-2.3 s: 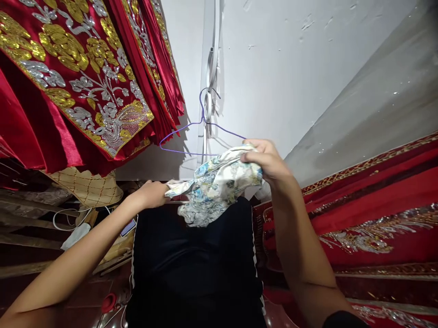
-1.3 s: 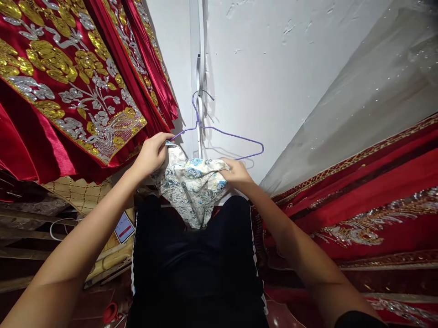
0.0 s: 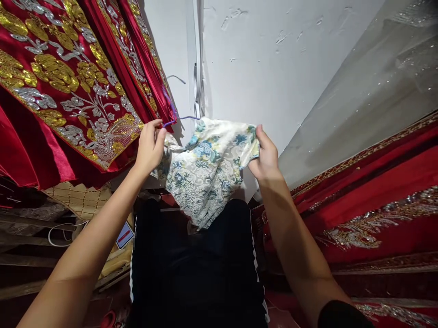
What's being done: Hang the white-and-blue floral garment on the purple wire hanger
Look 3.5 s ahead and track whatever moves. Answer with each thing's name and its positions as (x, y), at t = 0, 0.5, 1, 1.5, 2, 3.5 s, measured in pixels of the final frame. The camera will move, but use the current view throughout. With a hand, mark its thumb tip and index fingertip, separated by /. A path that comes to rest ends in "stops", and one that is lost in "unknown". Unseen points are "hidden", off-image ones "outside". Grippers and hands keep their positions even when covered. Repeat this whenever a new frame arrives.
white-and-blue floral garment: (207, 169) (175, 235) (208, 189) (202, 183) (192, 181) (196, 176)
purple wire hanger: (181, 126) (169, 210) (214, 149) (203, 143) (194, 145) (194, 145)
left hand: (166, 132)/(167, 129) (175, 200)/(172, 203) (167, 155)/(174, 148) (159, 164)/(156, 160) (179, 191)/(179, 187) (193, 201)/(195, 202)
right hand: (257, 129)/(237, 129) (210, 170)/(204, 155) (260, 155)/(257, 159) (246, 150)/(245, 158) (204, 184)/(200, 197) (192, 197)/(197, 204)

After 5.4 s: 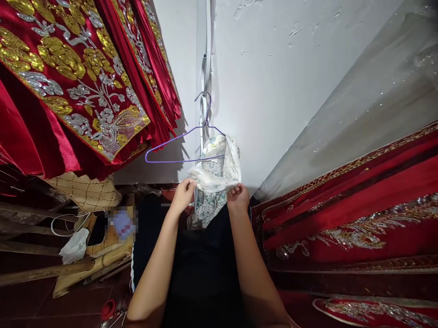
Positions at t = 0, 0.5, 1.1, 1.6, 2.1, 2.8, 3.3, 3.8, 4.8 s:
white-and-blue floral garment: (215, 179) (204, 208) (194, 193) (197, 191) (194, 194) (212, 183) (218, 181) (213, 177) (170, 213)
purple wire hanger: (198, 140) (198, 140) (198, 140) (216, 140) (213, 141) (211, 138) (208, 135) (206, 134) (166, 181)
left hand: (198, 183)/(196, 188) (205, 178)/(208, 177) (158, 182)/(158, 186) (157, 172)/(160, 179) (166, 151)/(178, 141) (172, 146)/(173, 148) (173, 135)/(178, 138) (168, 138)/(166, 142) (161, 175)/(163, 180)
right hand: (239, 182)/(241, 189) (209, 181)/(197, 184) (216, 165)/(216, 165) (222, 166)/(223, 167) (217, 175)/(212, 172) (264, 167)/(261, 159) (254, 149)/(250, 160) (266, 145)/(259, 148) (223, 178)/(216, 175)

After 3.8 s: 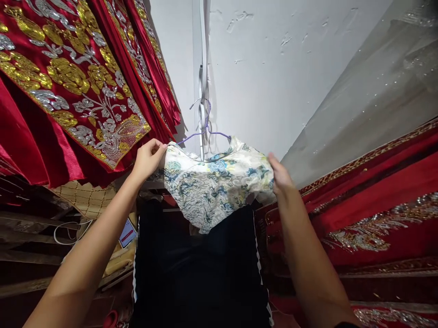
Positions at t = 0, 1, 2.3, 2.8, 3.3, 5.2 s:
white-and-blue floral garment: (214, 182) (172, 219) (204, 182) (198, 175) (205, 179) (196, 201)
purple wire hanger: (205, 140) (166, 189) (199, 140) stops
left hand: (168, 145)/(166, 149) (162, 183)/(163, 187) (205, 193)/(205, 197) (208, 196)/(203, 195) (201, 142)/(187, 140) (158, 177)/(159, 178)
right hand: (264, 149)/(257, 152) (223, 183)/(216, 180) (260, 156)/(256, 158) (204, 202)/(201, 205) (205, 198)/(209, 204) (226, 185)/(224, 187)

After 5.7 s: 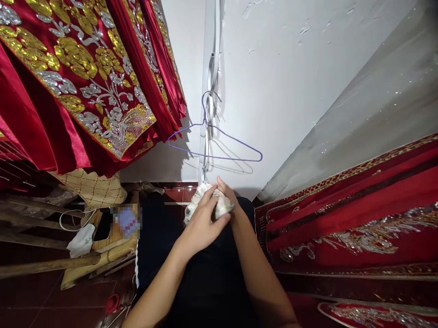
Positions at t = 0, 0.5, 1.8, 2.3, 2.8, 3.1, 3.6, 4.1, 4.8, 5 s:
white-and-blue floral garment: (207, 201) (209, 203) (213, 182) (221, 173) (216, 176) (212, 170) (180, 232) (218, 179) (201, 179) (196, 176)
purple wire hanger: (209, 138) (209, 138) (214, 138) (209, 131) (207, 133) (183, 124) (182, 191) (235, 139) (211, 129) (211, 129)
left hand: (227, 214)/(230, 203) (199, 208)/(201, 209) (175, 153)/(178, 151) (165, 139)/(166, 139) (167, 143)/(168, 148) (171, 138)/(169, 134) (214, 167)/(222, 178) (173, 160)/(177, 168) (173, 186)/(173, 181) (173, 188)/(173, 183)
right hand: (217, 179)/(203, 189) (223, 182)/(213, 181) (257, 161)/(272, 135) (268, 142)/(261, 152) (279, 139)/(263, 151) (260, 125)/(246, 137) (214, 168)/(211, 152) (285, 148)/(279, 150) (245, 173)/(246, 171) (209, 174)/(206, 183)

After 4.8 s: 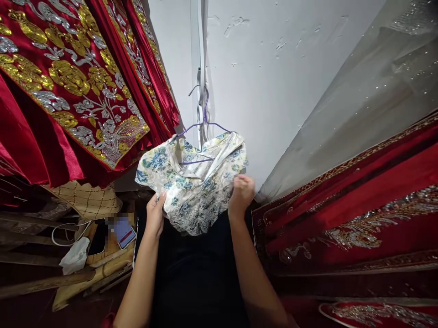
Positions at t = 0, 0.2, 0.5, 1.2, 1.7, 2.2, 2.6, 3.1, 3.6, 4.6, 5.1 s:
white-and-blue floral garment: (195, 185) (190, 182) (188, 184) (200, 176) (202, 181) (199, 171) (217, 179) (203, 207) (199, 193) (206, 183) (220, 177)
purple wire hanger: (203, 136) (203, 136) (203, 136) (203, 136) (203, 136) (203, 136) (203, 136) (203, 136) (203, 136) (209, 134) (208, 125)
left hand: (167, 194)/(167, 189) (167, 195)/(167, 190) (167, 198)/(157, 191) (209, 201)/(210, 202) (205, 145)/(206, 145) (143, 158)/(146, 163) (188, 184)/(187, 185) (207, 183)/(209, 177) (178, 203)/(173, 206) (168, 150)/(173, 146) (161, 142)/(165, 137)
right hand: (237, 177)/(237, 175) (203, 180)/(200, 189) (202, 185)/(203, 195) (212, 138)/(208, 145) (207, 150)/(205, 157) (196, 187)/(194, 195) (206, 190)/(208, 199) (203, 185)/(201, 184) (213, 155)/(211, 156) (248, 164)/(260, 138) unknown

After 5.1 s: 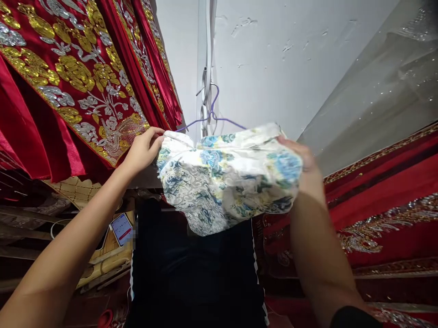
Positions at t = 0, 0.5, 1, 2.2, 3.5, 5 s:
white-and-blue floral garment: (222, 178) (213, 176) (218, 173) (195, 192) (199, 176) (204, 179)
purple wire hanger: (211, 125) (207, 128) (221, 115) (177, 149) (199, 146) (199, 146)
left hand: (164, 140)/(168, 135) (166, 137)/(168, 136) (196, 138)/(198, 131) (168, 146)/(167, 137) (197, 205)/(201, 203) (206, 146)/(189, 142)

